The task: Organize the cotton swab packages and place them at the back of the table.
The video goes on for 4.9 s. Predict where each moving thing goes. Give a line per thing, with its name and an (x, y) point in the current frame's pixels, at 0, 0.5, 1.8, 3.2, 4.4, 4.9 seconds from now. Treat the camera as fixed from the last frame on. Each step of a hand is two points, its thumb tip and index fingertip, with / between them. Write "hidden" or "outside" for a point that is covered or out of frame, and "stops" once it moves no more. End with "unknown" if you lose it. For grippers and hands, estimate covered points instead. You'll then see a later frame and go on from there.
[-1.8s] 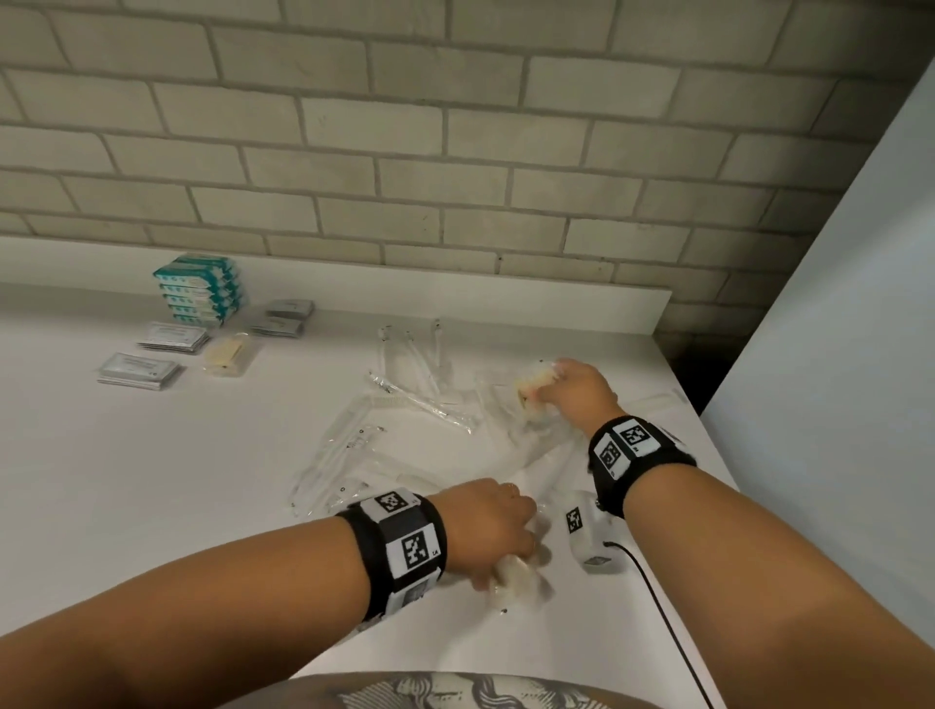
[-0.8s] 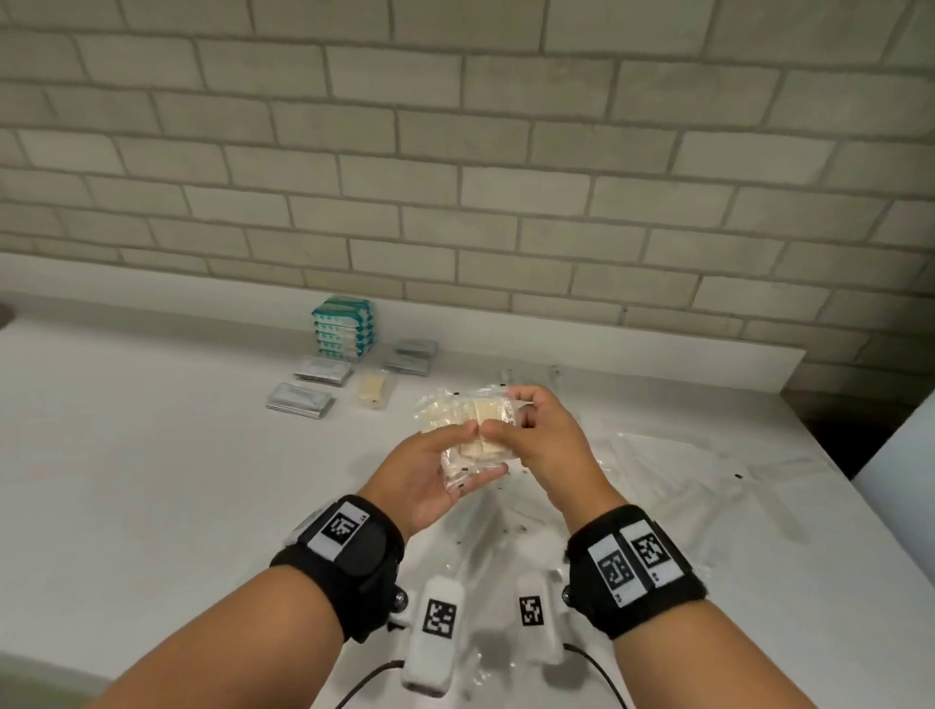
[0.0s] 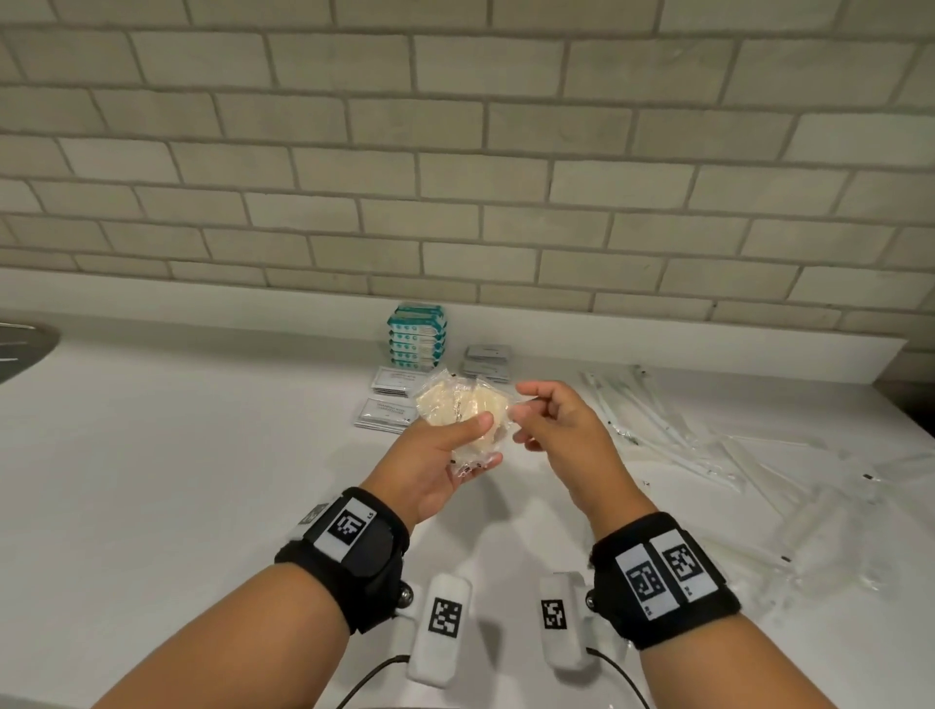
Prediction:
bunch of wrapped cream-colored packets: (462, 412) (448, 405) (438, 424) (396, 469) (393, 456) (401, 472)
wrapped cream-colored packet: (492, 409) (493, 418) (471, 523) (471, 523) hidden hidden
wrapped cream-colored packet: hidden hidden (459, 417) (424, 429) (472, 520) (472, 520)
left hand: (492, 422)/(493, 405) (482, 422)/(478, 391) (461, 421)/(468, 410) (402, 426)/(424, 454) (399, 452)/(412, 435) (407, 427)/(424, 448)
right hand: (513, 410)/(512, 393) (509, 410)/(508, 413) (472, 392)/(463, 408) (446, 429)/(449, 434) (472, 476)/(478, 476) (443, 444)/(440, 445)

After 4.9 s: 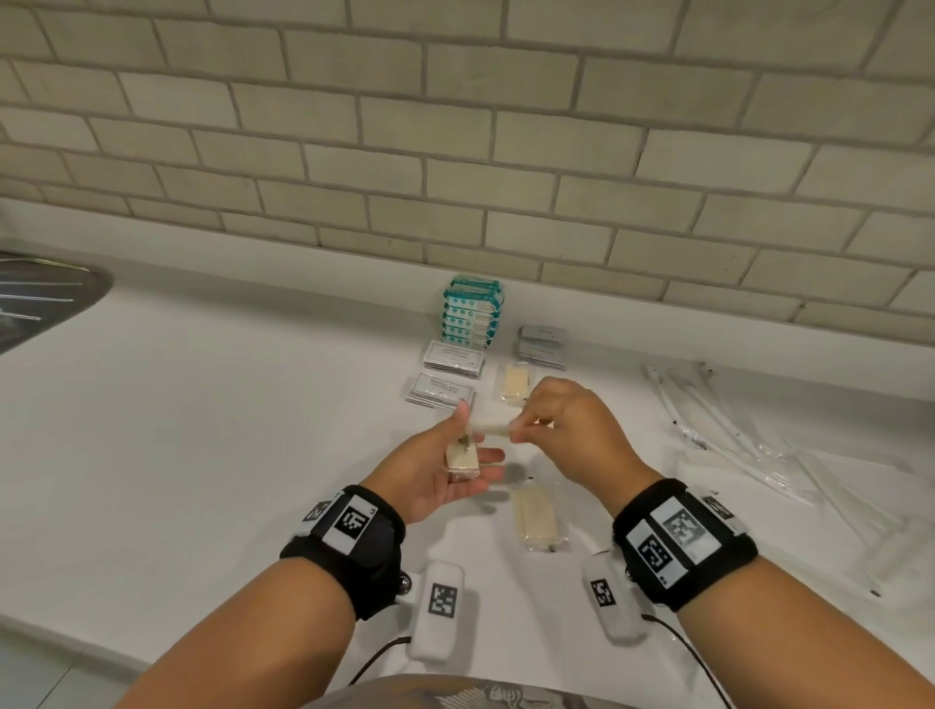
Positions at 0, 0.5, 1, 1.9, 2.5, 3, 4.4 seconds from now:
bunch of wrapped cream-colored packets: (463, 458) (479, 431) (462, 436) (550, 458) (550, 523) (520, 467) (582, 432)
wrapped cream-colored packet: (492, 430) (512, 450) (542, 518) (542, 518) hidden hidden hidden
left hand: (474, 412)/(488, 434) (502, 443)/(494, 419) (449, 410)/(478, 419) (508, 459)/(515, 452) (530, 499)/(526, 510) (513, 489)/(509, 430) (580, 431)/(574, 438)
right hand: (511, 433)/(509, 434) (519, 426)/(525, 428) (534, 466)/(536, 455) (558, 432)/(556, 436) (539, 513)/(545, 508) (525, 495)/(528, 451) (587, 426)/(582, 429)

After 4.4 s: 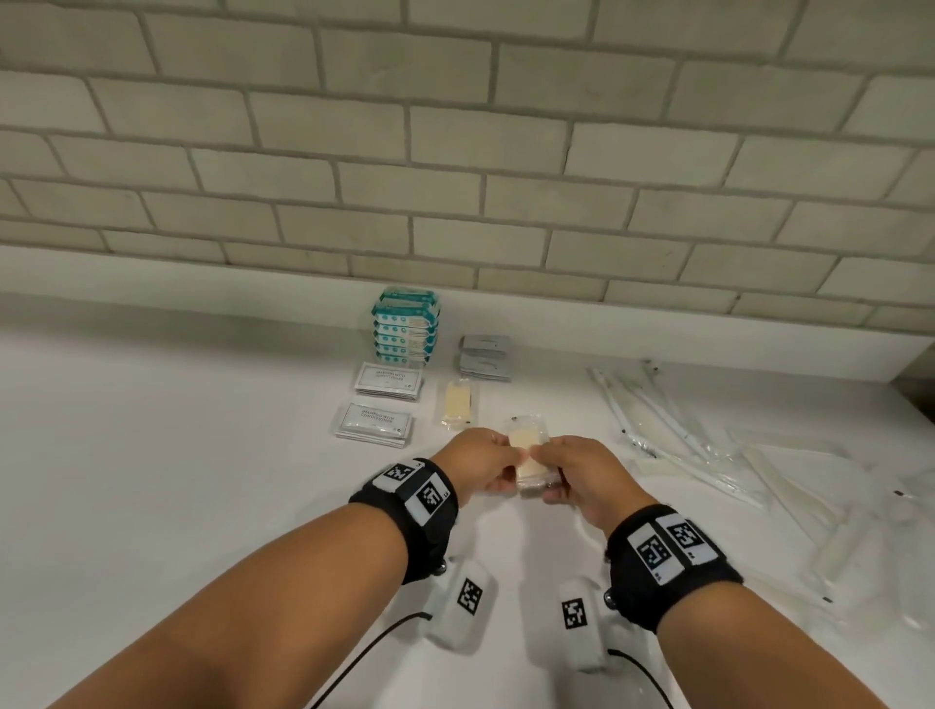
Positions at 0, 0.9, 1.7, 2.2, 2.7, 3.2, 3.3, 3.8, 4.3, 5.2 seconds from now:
bunch of wrapped cream-colored packets: (529, 455) (499, 408) stops
long clear swab package: hidden hidden hidden (639, 548) (643, 517) (638, 532) (641, 514) (648, 477) (606, 483) (604, 475)
long clear swab package: hidden hidden hidden hidden (684, 429) (677, 416) (675, 422) (716, 441) (622, 423) (641, 497)
left hand: (526, 455)/(521, 461) (457, 411)/(465, 394) (523, 453)/(530, 436) (647, 553)/(616, 505) (624, 562)/(607, 551) (634, 570)/(619, 572) (637, 549)/(620, 548) (666, 510)/(641, 514) (633, 489)/(606, 487) (616, 481)/(584, 463)
right hand: (532, 449)/(529, 452) (510, 401)/(514, 408) (633, 430)/(640, 417) (744, 547)/(740, 536) (696, 465)/(686, 456) (690, 466)/(690, 439) (690, 471)/(697, 445) (718, 467)/(732, 476) (644, 442)/(628, 426) (710, 449)/(701, 448)

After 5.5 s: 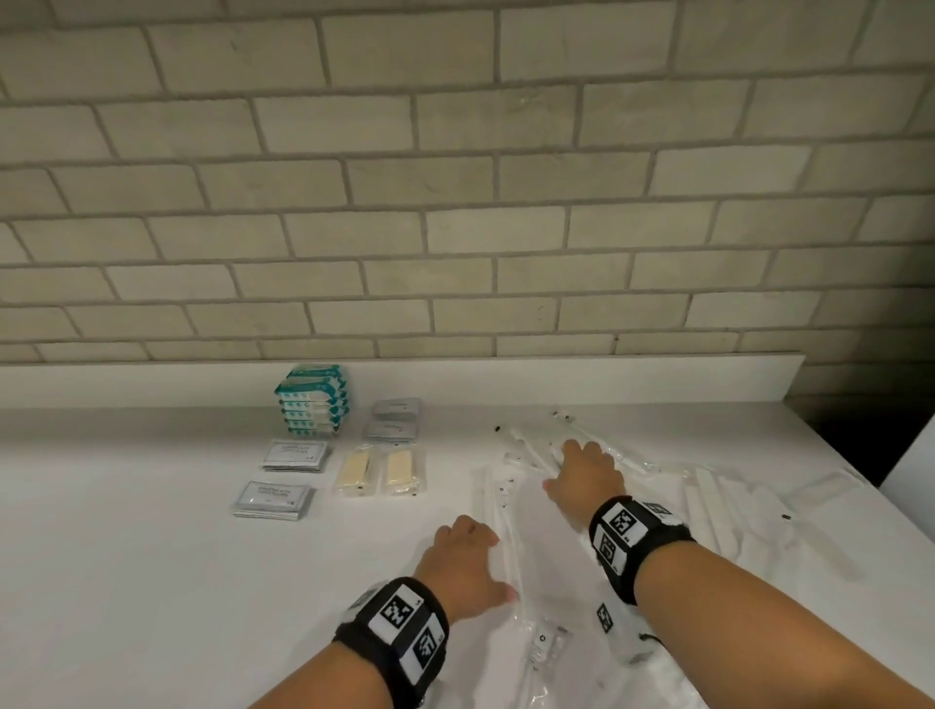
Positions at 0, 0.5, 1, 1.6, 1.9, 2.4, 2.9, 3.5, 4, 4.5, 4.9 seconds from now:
long clear swab package: (489, 519) (498, 564) (471, 532) (464, 524) (487, 535) (474, 517) (473, 457) stops
long clear swab package: (511, 544) (511, 544) (511, 544) (518, 545) (520, 547) (504, 490) (492, 489) (497, 479) (499, 480) (491, 472) (483, 453)
long clear swab package: hidden hidden (542, 469) (542, 469) (542, 469) (542, 469) (533, 462) (517, 501) (535, 464) (528, 480) (506, 448)
long clear swab package: hidden (535, 443) (535, 443) (535, 443) (535, 443) (535, 443) (535, 443) (535, 443) (535, 443) (535, 443) (546, 423)
left hand: (507, 580)/(496, 532) (475, 542)/(504, 535) (461, 529)/(455, 487) (439, 544)/(433, 531) (483, 560)/(477, 537) (465, 554)/(477, 525) (496, 543)/(498, 504) (491, 547)/(504, 514) (501, 545)/(507, 502) (507, 546)/(505, 493) (529, 569)/(529, 505)
right hand: (549, 478)/(563, 457) (560, 544)/(565, 504) (566, 535)/(563, 513) (516, 555)/(522, 521) (528, 563)/(525, 525) (517, 509)/(515, 487) (562, 471)/(557, 458) (506, 515)/(529, 476) (554, 493)/(547, 482) (537, 501)/(535, 503) (562, 467)/(561, 452)

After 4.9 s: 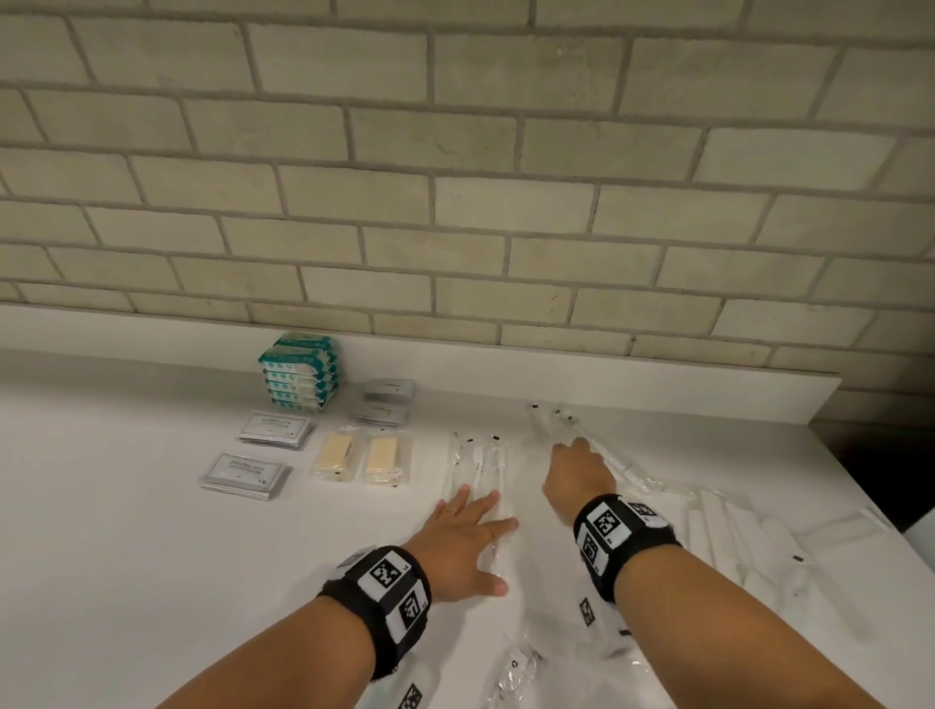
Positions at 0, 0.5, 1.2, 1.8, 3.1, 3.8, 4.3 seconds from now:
long clear swab package: (451, 468) (451, 468) (451, 468) (446, 412) (435, 436) stops
long clear swab package: (473, 471) (473, 471) (473, 471) (461, 413) (456, 436) stops
long clear swab package: (498, 482) (498, 482) (498, 482) (476, 423) (476, 437) stops
long clear swab package: (545, 428) (507, 487) (507, 487) (492, 444) stops
long clear swab package: (562, 427) (573, 433) (526, 501) (509, 448) (504, 440) stops
bunch of long clear packages: (614, 458) (614, 458) (614, 458) (614, 458) (576, 452) (628, 607) outside
long clear plastic package: hidden hidden hidden hidden (498, 682) (485, 617) outside
left hand: (507, 584)/(516, 513) (491, 560)/(503, 490) (509, 566)/(519, 491) (495, 515)/(491, 443) (515, 554)/(496, 546) (457, 627)/(453, 617) outside
right hand: (558, 475)/(559, 458) (567, 475)/(561, 470) (535, 491)/(541, 469) (489, 520)/(517, 440) (599, 480)/(597, 462) (620, 674)/(637, 630) outside

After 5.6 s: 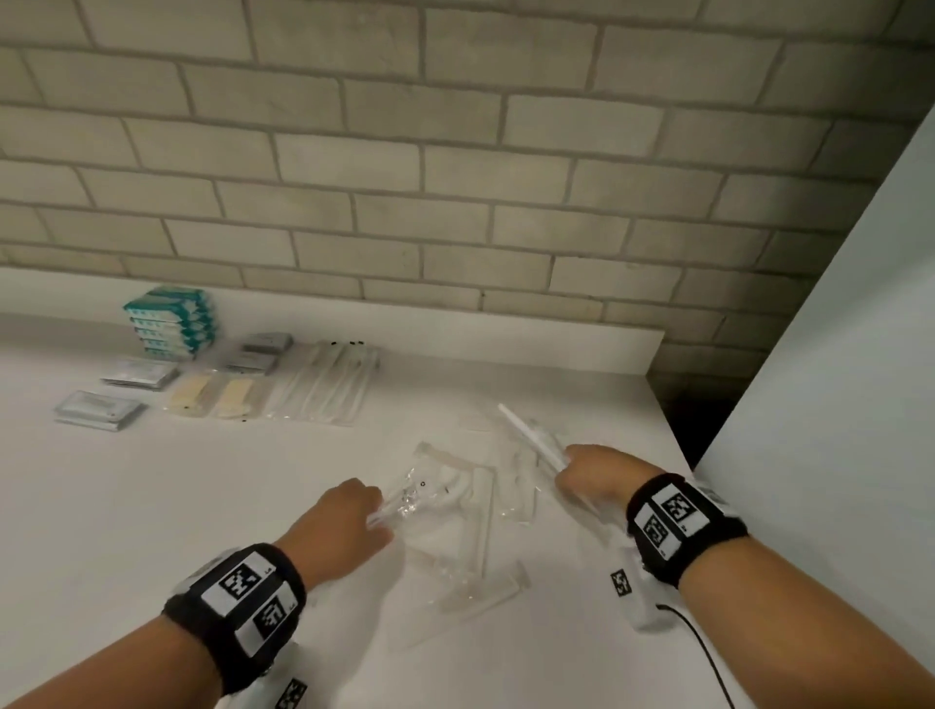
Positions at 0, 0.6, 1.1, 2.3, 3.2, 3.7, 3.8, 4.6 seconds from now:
bunch of long clear packages: (544, 450) (453, 482) (493, 428) (494, 409) stops
long clear plastic package: (409, 497) (371, 479) (423, 437) (390, 445) (386, 418) (382, 392) (377, 384) (372, 368)
long clear plastic package: hidden hidden hidden (448, 419) (426, 409) (404, 397) (402, 390) (392, 390)
left hand: (392, 521)/(379, 515) (383, 490)/(370, 480) (434, 430)/(409, 397) (380, 462)/(392, 438) (382, 476)/(386, 450) (363, 435)/(379, 408) (360, 428)/(379, 400) (353, 422)/(378, 385)
right hand: (563, 480)/(564, 481) (437, 478)/(443, 471) (479, 425)/(510, 410) (458, 455)/(441, 451) (420, 374)/(434, 372) (413, 441)/(417, 424) (403, 425)/(416, 416) (400, 393)/(400, 373)

